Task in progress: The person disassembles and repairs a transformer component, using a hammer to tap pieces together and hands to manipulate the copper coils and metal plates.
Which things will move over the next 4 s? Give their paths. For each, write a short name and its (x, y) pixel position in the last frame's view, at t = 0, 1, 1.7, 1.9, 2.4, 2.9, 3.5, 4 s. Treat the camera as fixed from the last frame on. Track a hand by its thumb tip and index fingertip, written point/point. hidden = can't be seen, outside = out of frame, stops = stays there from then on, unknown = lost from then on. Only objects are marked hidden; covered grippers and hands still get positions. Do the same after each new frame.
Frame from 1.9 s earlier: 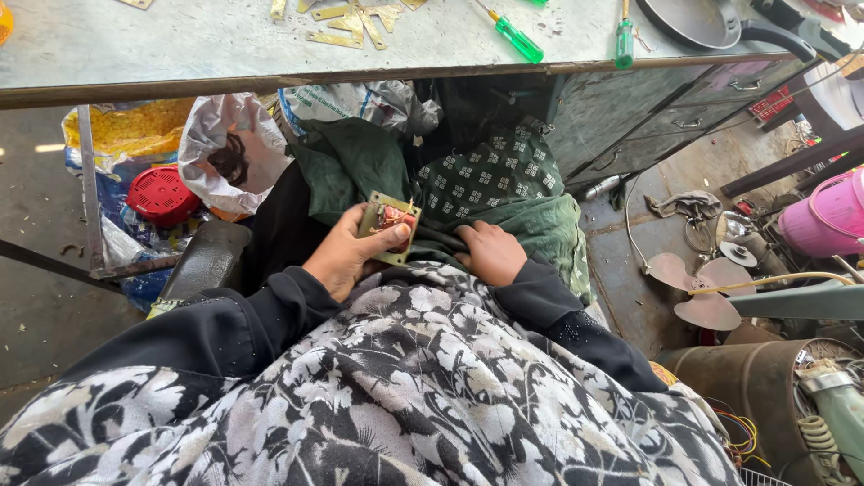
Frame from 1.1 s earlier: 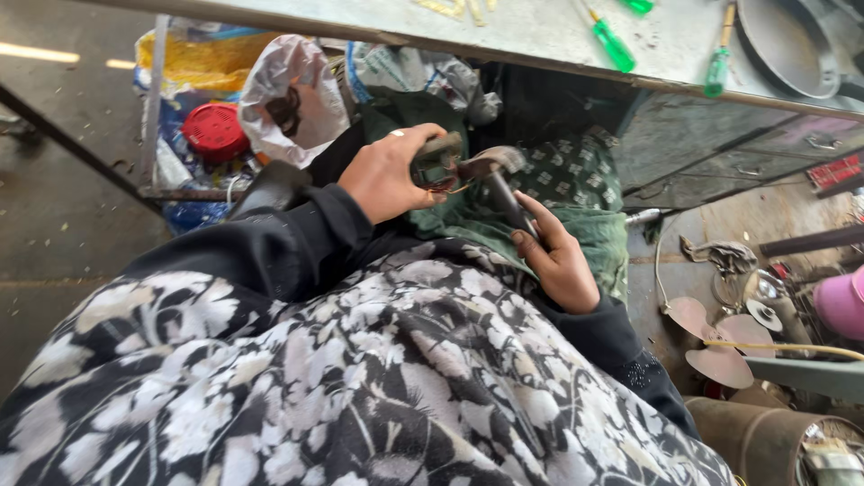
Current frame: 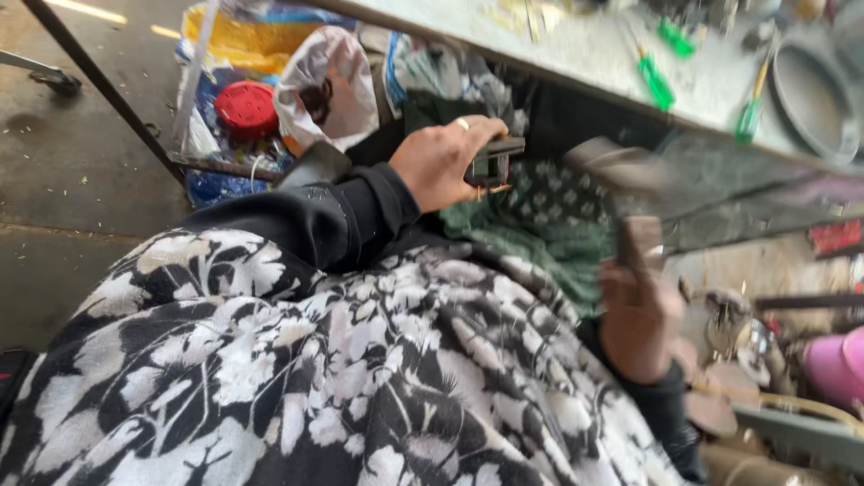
small transformer with copper coil: (493, 162) (498, 192) (519, 261) (560, 222) (530, 226) (561, 191) (511, 207) (486, 192)
claw hammer with dark handle: (632, 223) (589, 238) hidden hidden hidden (520, 252) (528, 236) (533, 223)
green cloth rag: (520, 236) (520, 236) (520, 236) (520, 236) (520, 236) (477, 186) (507, 171) (488, 156)
left hand: (492, 190)/(496, 130) (494, 214)/(522, 139) (500, 278)/(564, 227) (518, 238)/(538, 169) (511, 212)/(524, 185) (446, 165)/(429, 140) (477, 212)/(463, 180) (468, 189)/(477, 178)
right hand: (607, 274)/(606, 261) (589, 270)/(600, 230) (561, 273)/(529, 226) (594, 253)/(556, 200) (553, 228)/(543, 192) (589, 191)/(561, 174) (536, 203)/(519, 179) (519, 229)/(521, 214)

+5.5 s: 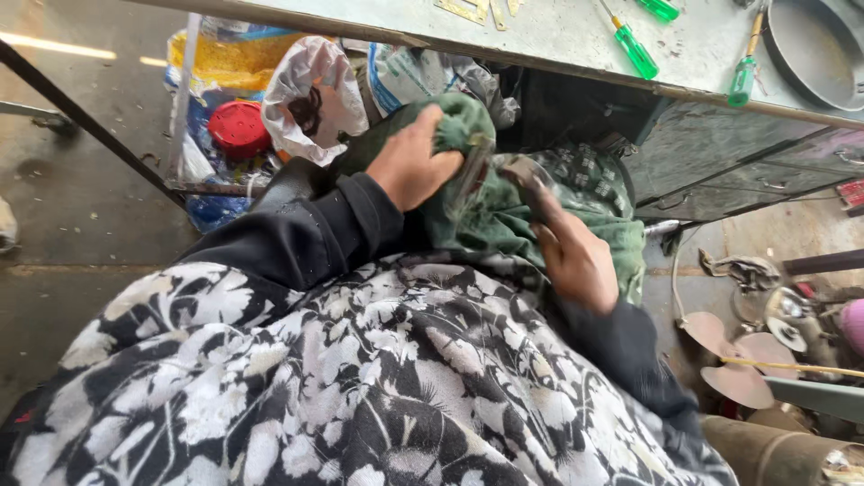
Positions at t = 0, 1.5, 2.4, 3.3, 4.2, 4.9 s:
small transformer with copper coil: (471, 178) (473, 140) (477, 132) (470, 123) (486, 214) (464, 211)
claw hammer with dark handle: (543, 205) (665, 223) (684, 235) (509, 224) hidden (591, 234)
green cloth rag: (486, 209) (496, 208) (504, 219) (471, 192) (535, 169) (502, 155)
left hand: (452, 160)/(440, 119) (457, 146)/(450, 80) (450, 124)/(433, 65) (442, 127)/(444, 112) (462, 204)/(479, 196) (444, 206)/(460, 194)
right hand: (548, 239)/(552, 202) (617, 247)/(629, 215) (614, 236)/(634, 190) (520, 251)/(510, 215) (528, 218)/(513, 209) (533, 166)/(525, 156)

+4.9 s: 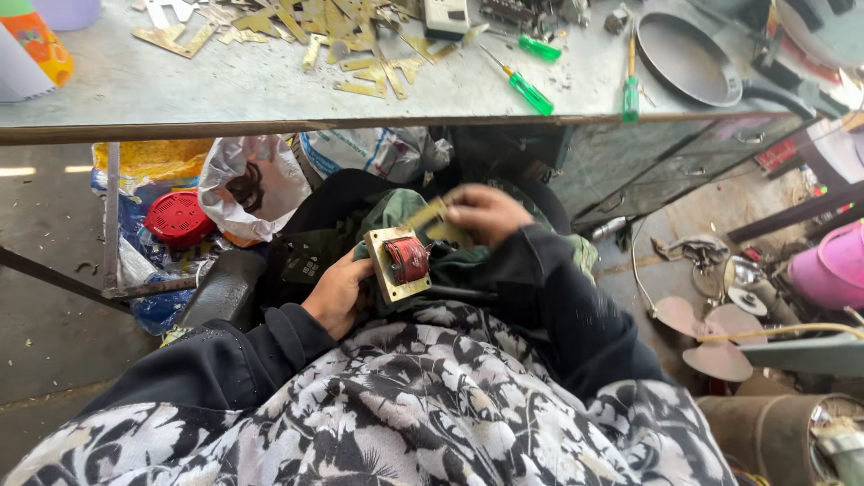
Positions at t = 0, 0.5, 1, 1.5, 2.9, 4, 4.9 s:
small transformer with copper coil: (400, 262) (397, 247) (412, 255) (428, 288) (417, 279) (351, 220) (379, 206)
claw hammer with dark handle: (459, 293) (459, 293) (459, 293) hidden hidden (462, 234) (445, 232)
green cloth rag: (402, 216) (398, 212) (402, 213) (429, 227) (443, 231) (409, 263) (415, 248)
left hand: (379, 262)/(393, 246) (378, 254)/(390, 237) (397, 260)/(396, 231) (410, 283)/(425, 249) (393, 279)/(407, 245) (333, 205)/(334, 175) (360, 203)/(344, 151)
right hand: (454, 206)/(445, 198) (426, 248)/(425, 209) (420, 299)/(420, 246) (453, 260)/(444, 249) (459, 276)/(447, 258) (468, 265)/(465, 233) (464, 265)/(461, 219)

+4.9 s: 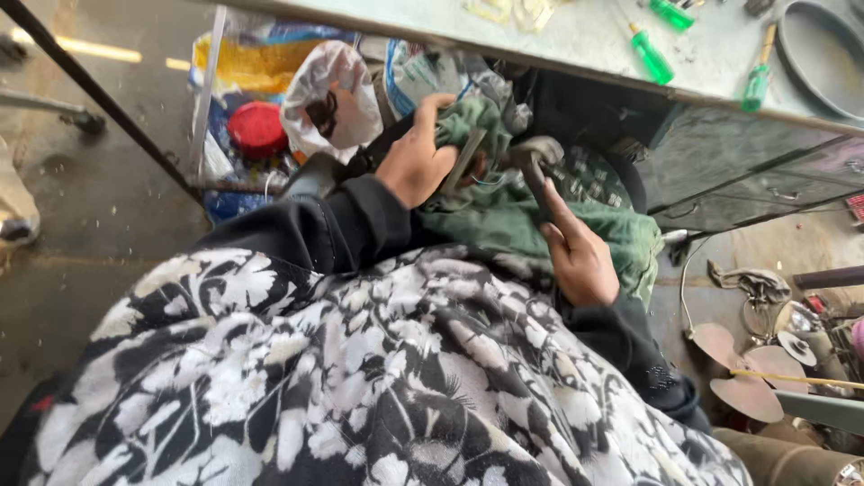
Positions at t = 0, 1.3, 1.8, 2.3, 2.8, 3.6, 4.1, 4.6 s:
small transformer with copper coil: (467, 161) (464, 161) (482, 235) (476, 216) (448, 185) (470, 217) (463, 218) (444, 192)
claw hammer with dark handle: (543, 192) (513, 246) (538, 252) (564, 258) (590, 264) stops
green cloth rag: (493, 209) (485, 210) (505, 192) (508, 188) (490, 210) (496, 183) (501, 185) (486, 170)
thin brass-colored lamination plate: hidden hidden hidden (507, 222) (535, 148) hidden hidden hidden
left hand: (450, 153)/(445, 98) (455, 142)/(465, 100) (473, 216)/(486, 178) (458, 197)/(474, 184) (426, 170)/(449, 174) (459, 201)/(475, 176) (444, 205)/(461, 178) (428, 182)/(439, 162)
right hand: (542, 234)/(551, 188) (529, 246)/(526, 224) (515, 220)/(511, 212) (527, 214)/(522, 214) (559, 144)/(558, 149) (500, 203)/(495, 181) (495, 213)/(494, 187) (477, 211)/(466, 210)

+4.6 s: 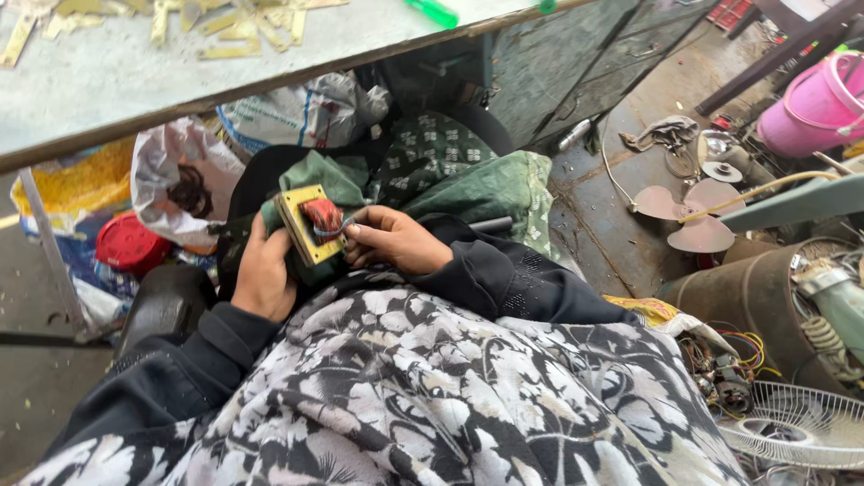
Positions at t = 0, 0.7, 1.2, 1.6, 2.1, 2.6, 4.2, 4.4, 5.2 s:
small transformer with copper coil: (313, 223) (315, 232) (328, 217) (302, 200) (300, 174) (294, 169) (246, 140) (239, 165) (347, 222)
claw hammer with dark handle: (479, 225) (479, 225) (479, 225) (402, 246) (392, 224) (383, 255) (470, 215) (384, 220) hidden
green cloth rag: (344, 182) (364, 188) (348, 185) (339, 228) (359, 225) (354, 227) (346, 217) (340, 225) (360, 190)
left hand: (288, 223)/(292, 196) (296, 230)/(302, 200) (307, 215)/(308, 194) (289, 206)/(300, 197) (281, 186)/(265, 192) (268, 173)/(248, 172) (224, 158)/(216, 144) (217, 162)/(223, 143) (322, 223)/(334, 203)
right hand: (356, 226)/(347, 228) (348, 226)/(344, 235) (366, 228)/(360, 222) (413, 254)/(409, 236) (414, 238)/(403, 198) (403, 261)/(375, 227) (395, 181)/(373, 162) (409, 226)/(375, 192) (367, 252)/(354, 239)

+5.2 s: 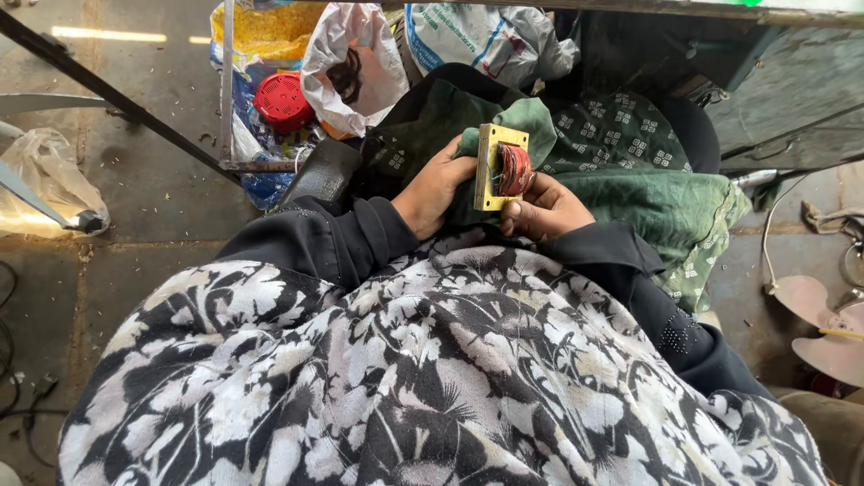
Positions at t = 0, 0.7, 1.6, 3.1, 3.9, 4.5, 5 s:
small transformer with copper coil: (504, 169) (498, 165) (497, 173) (494, 179) (482, 164) (488, 168) (496, 178)
green cloth rag: (533, 142) (522, 120) (533, 139) (512, 139) (475, 132) (500, 122) (540, 124)
left hand: (482, 160)/(499, 145) (476, 162)/(481, 123) (481, 158)/(493, 138) (477, 175)/(480, 158) (470, 175)/(449, 150) (464, 170)/(473, 144) (474, 162)/(495, 147)
right hand: (512, 206)/(499, 188) (531, 196)/(527, 173) (514, 216)/(526, 192) (498, 220)/(508, 194) (492, 209)/(501, 189) (530, 199)/(535, 188) (525, 228)/(540, 200)

